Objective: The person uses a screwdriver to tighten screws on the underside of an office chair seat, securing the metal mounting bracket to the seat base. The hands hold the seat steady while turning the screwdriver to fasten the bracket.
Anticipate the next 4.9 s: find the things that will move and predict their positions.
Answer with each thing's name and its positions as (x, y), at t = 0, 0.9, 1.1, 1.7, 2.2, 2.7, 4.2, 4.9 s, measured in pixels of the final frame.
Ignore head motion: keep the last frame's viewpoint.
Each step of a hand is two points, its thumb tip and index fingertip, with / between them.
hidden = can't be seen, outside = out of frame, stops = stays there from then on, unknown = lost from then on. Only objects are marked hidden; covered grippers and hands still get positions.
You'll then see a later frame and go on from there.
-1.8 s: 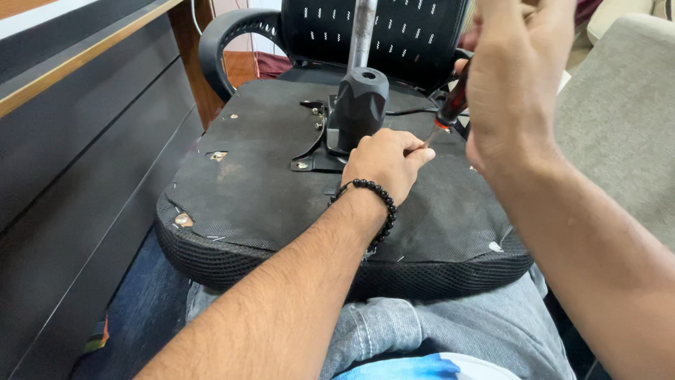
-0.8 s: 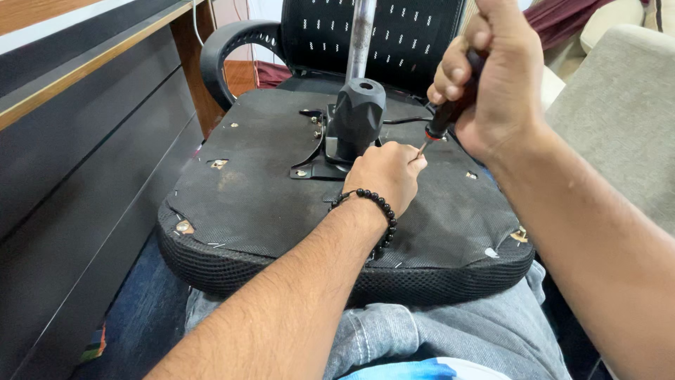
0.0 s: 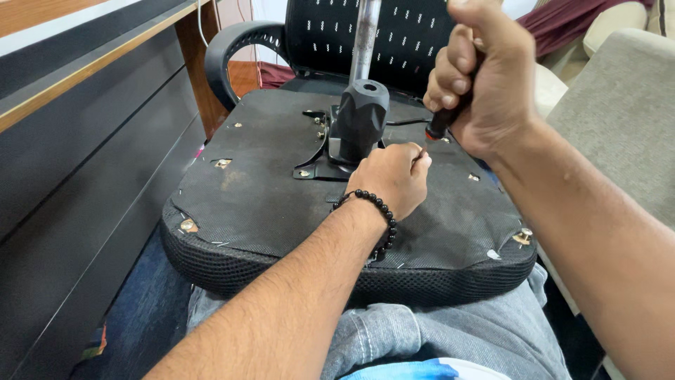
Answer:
red and black screwdriver: (445, 116) (458, 113) (456, 107) (446, 124) (455, 111) (454, 109) (445, 112) (448, 109)
right hand: (463, 4)/(479, 64) (499, 11)/(491, 69) (504, 3)/(475, 54) (478, 17)/(476, 52) (481, 29)/(481, 58) (471, 30)/(472, 60) (491, 8)/(472, 45) outside/(495, 48)

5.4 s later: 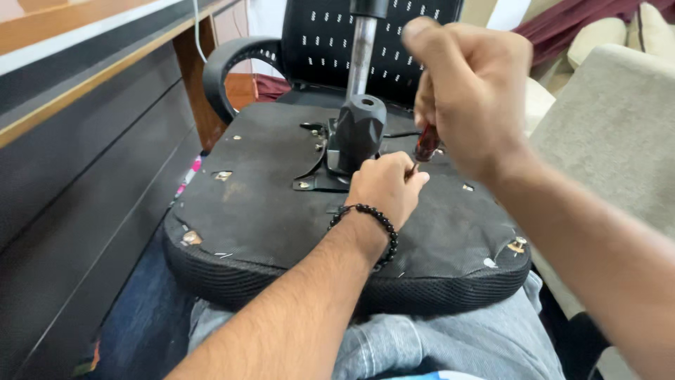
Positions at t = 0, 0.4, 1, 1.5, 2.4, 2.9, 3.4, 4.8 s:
red and black screwdriver: (427, 140) (444, 138) (437, 127) (464, 101) (451, 114) (439, 111) (436, 112) (428, 115)
left hand: (426, 174)/(412, 176) (422, 169)/(418, 174) (424, 162)/(419, 168) (425, 164)/(420, 164) (417, 163)/(415, 167) (416, 165)/(412, 168) (430, 157)/(420, 157) (422, 164)/(416, 162)
right hand: (420, 27)/(435, 96) outside/(527, 70) (468, 8)/(458, 60) (447, 72)/(479, 58) (469, 43)/(458, 88) (447, 40)/(446, 90) (439, 43)/(449, 49) (462, 61)/(429, 65)

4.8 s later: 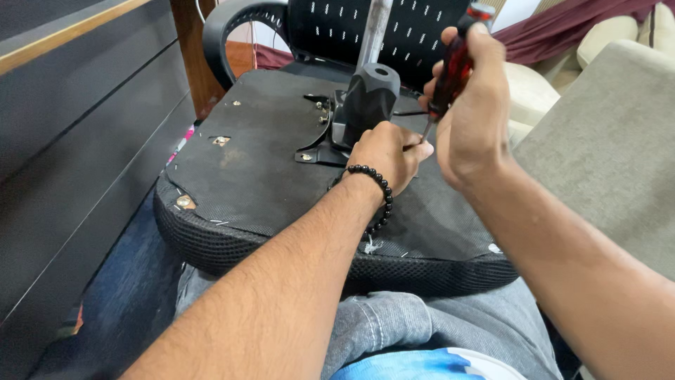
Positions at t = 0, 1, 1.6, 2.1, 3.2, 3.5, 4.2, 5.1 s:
red and black screwdriver: (443, 95) (478, 107) (464, 97) (473, 99) (466, 105) (456, 98) stops
left hand: (430, 148)/(424, 146) (451, 146)/(444, 151) (439, 147)/(436, 148) (434, 150)/(430, 151) (429, 161)/(425, 158) (430, 160)/(423, 157) (430, 155)/(418, 158) (430, 153)/(422, 155)
right hand: (483, 38)/(447, 42) (470, 72)/(511, 61) (462, 86)/(452, 77) (465, 113)/(456, 101) (433, 138)/(420, 142) (442, 140)/(420, 139) (433, 140)/(425, 143) (435, 141)/(420, 137)

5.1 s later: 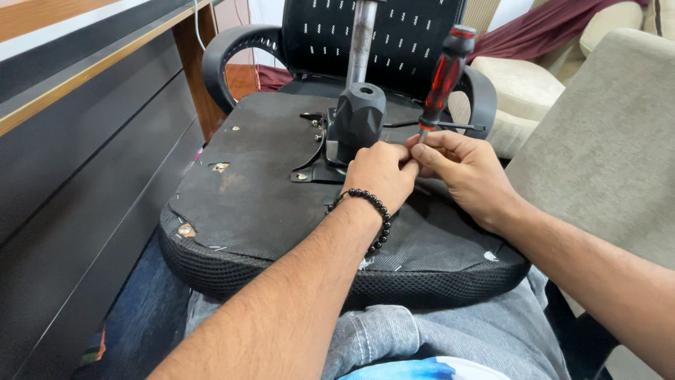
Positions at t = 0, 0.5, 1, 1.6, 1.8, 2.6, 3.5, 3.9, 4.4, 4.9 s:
left hand: (418, 160)/(413, 161) (417, 160)/(416, 165) (419, 162)/(415, 165) (415, 163)/(413, 163) (415, 162)/(410, 163) (416, 164)/(412, 170) (409, 179)/(411, 167) (408, 178)/(408, 170) (411, 175)/(415, 161) (412, 173)/(411, 169)

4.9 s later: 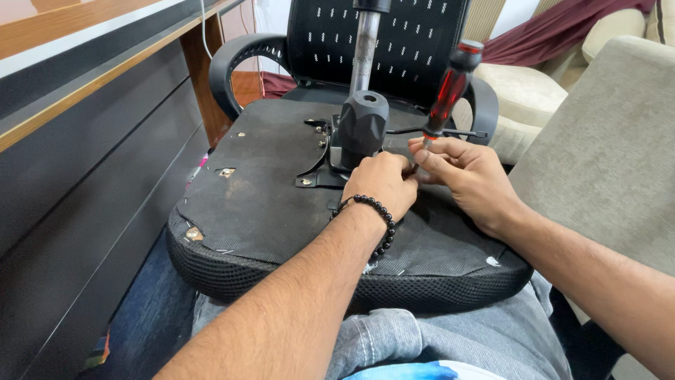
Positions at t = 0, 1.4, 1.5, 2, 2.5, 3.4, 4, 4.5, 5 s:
right hand: (424, 154)/(412, 149) (423, 153)/(408, 156) (425, 153)/(411, 149) (423, 154)/(409, 152) (428, 151)/(428, 154) (425, 152)/(423, 153) (428, 148)/(409, 150) (427, 154)/(411, 147) (423, 158)/(407, 151)

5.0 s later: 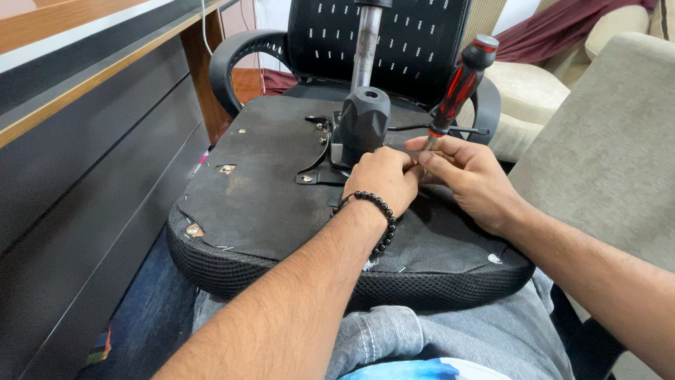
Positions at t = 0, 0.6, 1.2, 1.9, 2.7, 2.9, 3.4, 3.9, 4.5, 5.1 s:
right hand: (425, 156)/(408, 149) (430, 151)/(414, 151) (427, 149)/(415, 150) (425, 155)/(414, 152) (423, 151)/(414, 155) (425, 154)/(411, 150) (425, 153)/(414, 150) (423, 153)/(415, 155) (423, 151)/(419, 154) (424, 150)/(422, 154)

